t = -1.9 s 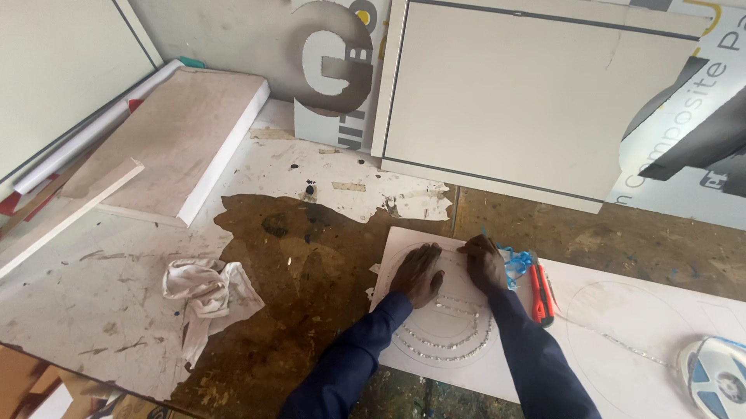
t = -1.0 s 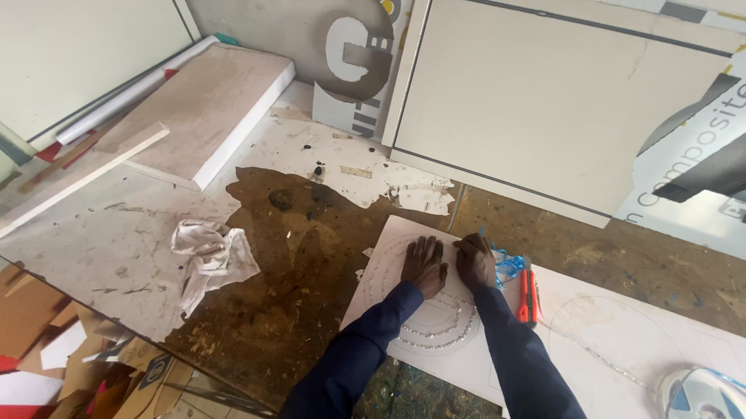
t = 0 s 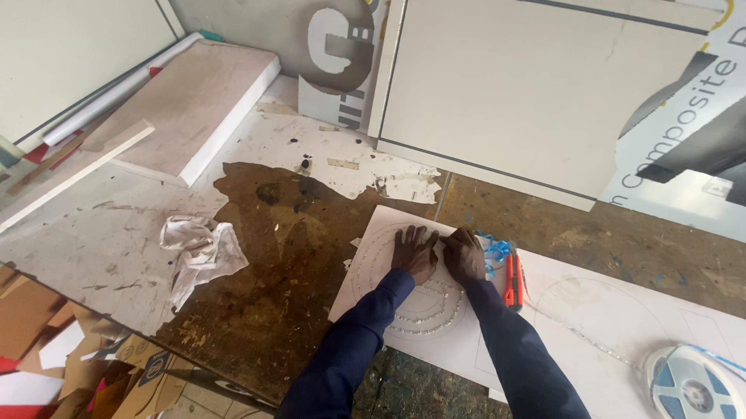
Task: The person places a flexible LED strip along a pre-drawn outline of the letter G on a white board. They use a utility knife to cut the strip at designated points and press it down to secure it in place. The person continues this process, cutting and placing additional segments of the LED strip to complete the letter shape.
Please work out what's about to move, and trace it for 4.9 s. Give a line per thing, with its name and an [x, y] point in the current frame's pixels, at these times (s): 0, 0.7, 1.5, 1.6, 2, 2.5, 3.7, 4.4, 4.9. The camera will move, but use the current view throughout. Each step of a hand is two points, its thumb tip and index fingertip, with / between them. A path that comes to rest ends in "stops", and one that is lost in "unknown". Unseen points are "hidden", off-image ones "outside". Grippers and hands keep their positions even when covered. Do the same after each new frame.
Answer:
long flexible LED strip: [441, 239] [442, 239] [448, 246] [452, 246] [450, 244] [454, 243] [451, 248] [454, 254] [455, 255]
left hand: [434, 252]/[437, 233] [436, 250]/[438, 234] [443, 253]/[442, 240] [442, 254]/[442, 240] [442, 255]/[441, 239] [441, 256]/[442, 238] [443, 261]/[439, 239] [453, 266]/[448, 245] [453, 265]/[451, 246]
right hand: [446, 244]/[439, 238] [450, 243]/[442, 238] [457, 254]/[451, 249] [465, 257]/[458, 253] [453, 255]/[453, 234] [472, 251]/[466, 249] [464, 262]/[458, 255] stops

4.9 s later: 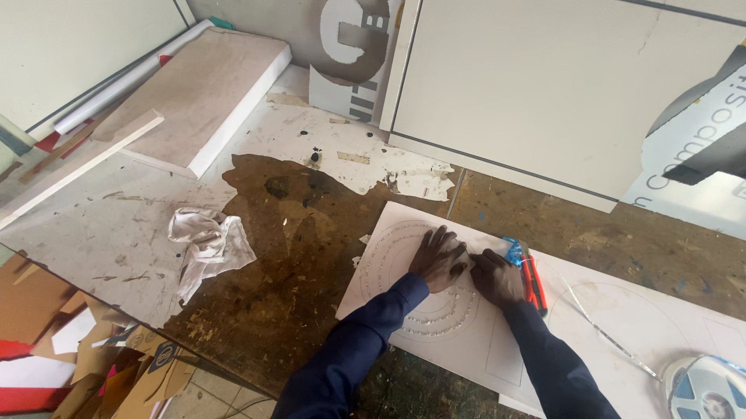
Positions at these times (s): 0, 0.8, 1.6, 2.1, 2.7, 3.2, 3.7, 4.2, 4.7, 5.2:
long flexible LED strip: [469, 254] [474, 257] [475, 262] [475, 266] [475, 268] [476, 271] [487, 279] [488, 286] [480, 283] [474, 271]
left hand: [467, 265]/[464, 245] [466, 266]/[467, 250] [463, 265]/[472, 242] [466, 267]/[471, 258] [464, 267]/[470, 257] [465, 266]/[470, 256] [466, 272]/[471, 261] [466, 267]/[466, 262] [476, 276]/[466, 260] [480, 279]/[471, 264]
right hand: [474, 265]/[470, 260] [472, 263]/[473, 243] [486, 286]/[475, 271] [481, 281]/[472, 274] [484, 277]/[477, 259] [475, 287]/[475, 265] [488, 296]/[492, 273] [488, 313]/[490, 287] [489, 305]/[487, 289] [486, 274]/[474, 260]

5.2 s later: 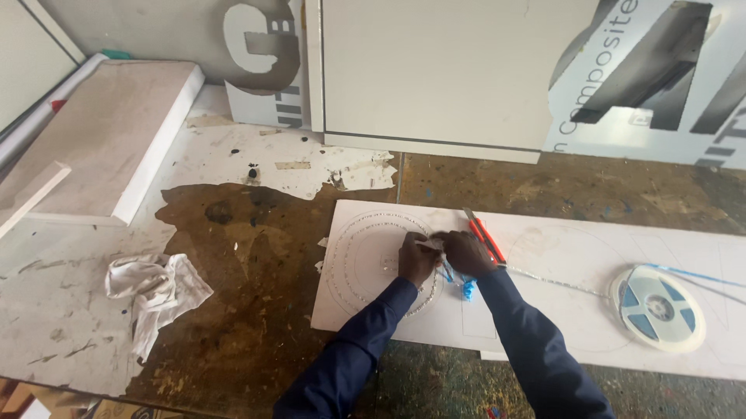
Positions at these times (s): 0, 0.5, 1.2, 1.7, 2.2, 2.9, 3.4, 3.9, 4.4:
red utility knife: [485, 237] [485, 237] [485, 237] [477, 229] [455, 234] [468, 235] [457, 241] [448, 244] [447, 254]
left hand: [439, 250]/[427, 239] [434, 249]/[426, 238] [429, 250]/[429, 246] [419, 241]/[419, 237] [427, 249]/[424, 244] [416, 238]/[422, 234] stops
right hand: [444, 245]/[430, 234] [447, 247]/[433, 238] [443, 253]/[437, 237] [478, 241]/[482, 222] [449, 253]/[448, 239] [465, 235]/[464, 220] [463, 257]/[460, 237] [454, 260]/[451, 241] [451, 268]/[447, 247]

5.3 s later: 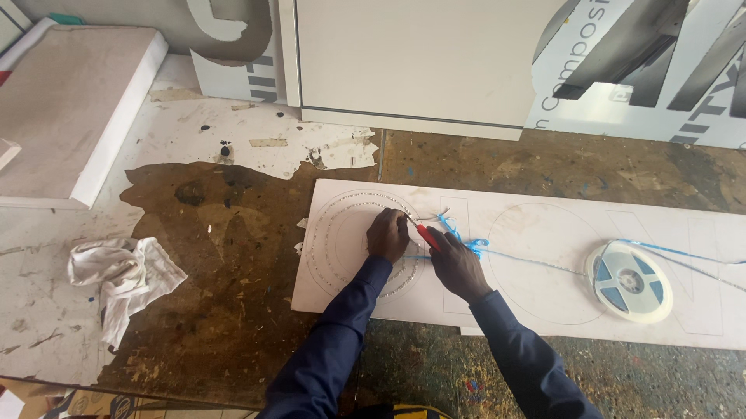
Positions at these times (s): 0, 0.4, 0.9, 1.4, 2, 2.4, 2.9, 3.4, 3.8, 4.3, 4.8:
red utility knife: [427, 236] [423, 235] [421, 238] [421, 237] [421, 237] [420, 236] [421, 237] [444, 232] [450, 212] [460, 229] [460, 229]
long flexible LED strip: [408, 216] [408, 217] [408, 220] [407, 219] [407, 218] [408, 219] [409, 219] [411, 232] [411, 223] stops
right hand: [432, 251]/[427, 229] [428, 250]/[423, 229] [427, 253]/[424, 234] [426, 252]/[423, 235] [425, 253]/[423, 234] [425, 253]/[423, 234] [424, 252]/[424, 232] [438, 245]/[445, 223] [445, 231]/[439, 221] [428, 230]/[419, 223] [426, 229]/[414, 221]

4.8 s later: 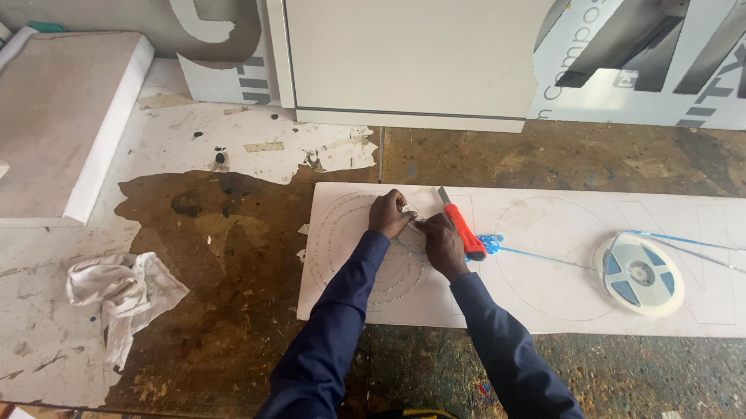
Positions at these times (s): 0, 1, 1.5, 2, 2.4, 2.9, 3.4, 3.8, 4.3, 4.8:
red utility knife: [462, 227] [462, 227] [459, 221] [479, 242] [481, 240] [493, 238] [483, 241] [556, 236] [561, 250] [561, 250]
long flexible LED strip: [416, 221] [414, 222] [420, 230] [432, 235] [425, 243] [443, 269] [450, 268] [464, 251] [385, 203] [385, 203]
blue peeled backing tape: [491, 243] [491, 243] [514, 254] [477, 283] [474, 284] [475, 283] [480, 276] [547, 254] [531, 254] [531, 254]
short LED strip segment: hidden hidden hidden hidden hidden hidden hidden hidden [449, 238] [487, 213]
left hand: [414, 215]/[405, 207] [413, 216]/[407, 209] [411, 214]/[406, 207] [414, 212]/[407, 205] [417, 214]/[410, 209] [443, 243]/[444, 231] [441, 241]/[437, 232] [436, 241]/[431, 232] [443, 236]/[443, 216] [467, 251]/[477, 212]
right hand: [428, 229]/[415, 221] [427, 243]/[416, 226] [459, 238]/[461, 216] [479, 264]/[485, 242] [478, 263]/[484, 244] [489, 258]/[498, 242] [483, 260]/[489, 243] [560, 251]/[567, 234] [451, 251]/[450, 229] [505, 225]/[501, 220]

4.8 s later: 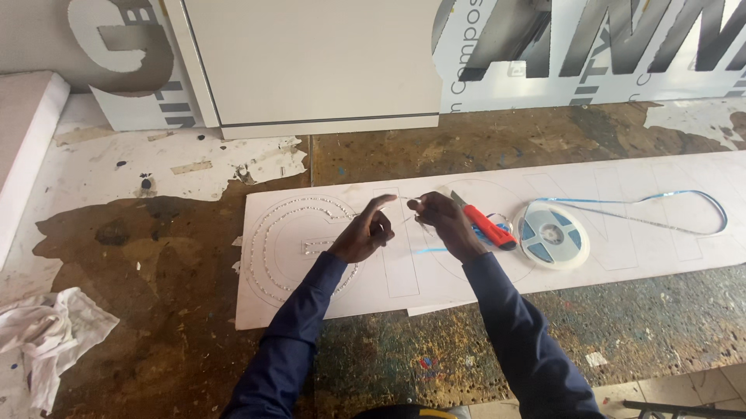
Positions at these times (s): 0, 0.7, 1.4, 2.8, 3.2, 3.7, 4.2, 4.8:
short LED strip segment: [403, 198] [430, 195] [386, 206] [386, 202] [384, 203] [389, 207] [384, 210] [383, 210]
left hand: [393, 236]/[395, 199] [376, 212]/[378, 210] [377, 212]/[373, 202] [374, 205]/[384, 194] stops
right hand: [419, 207]/[416, 203] [435, 214]/[430, 205] [388, 212]/[390, 202] [390, 206]/[393, 201] [387, 208]/[389, 201] [407, 222]/[399, 212] [393, 233]/[387, 222] [391, 230]/[387, 220]

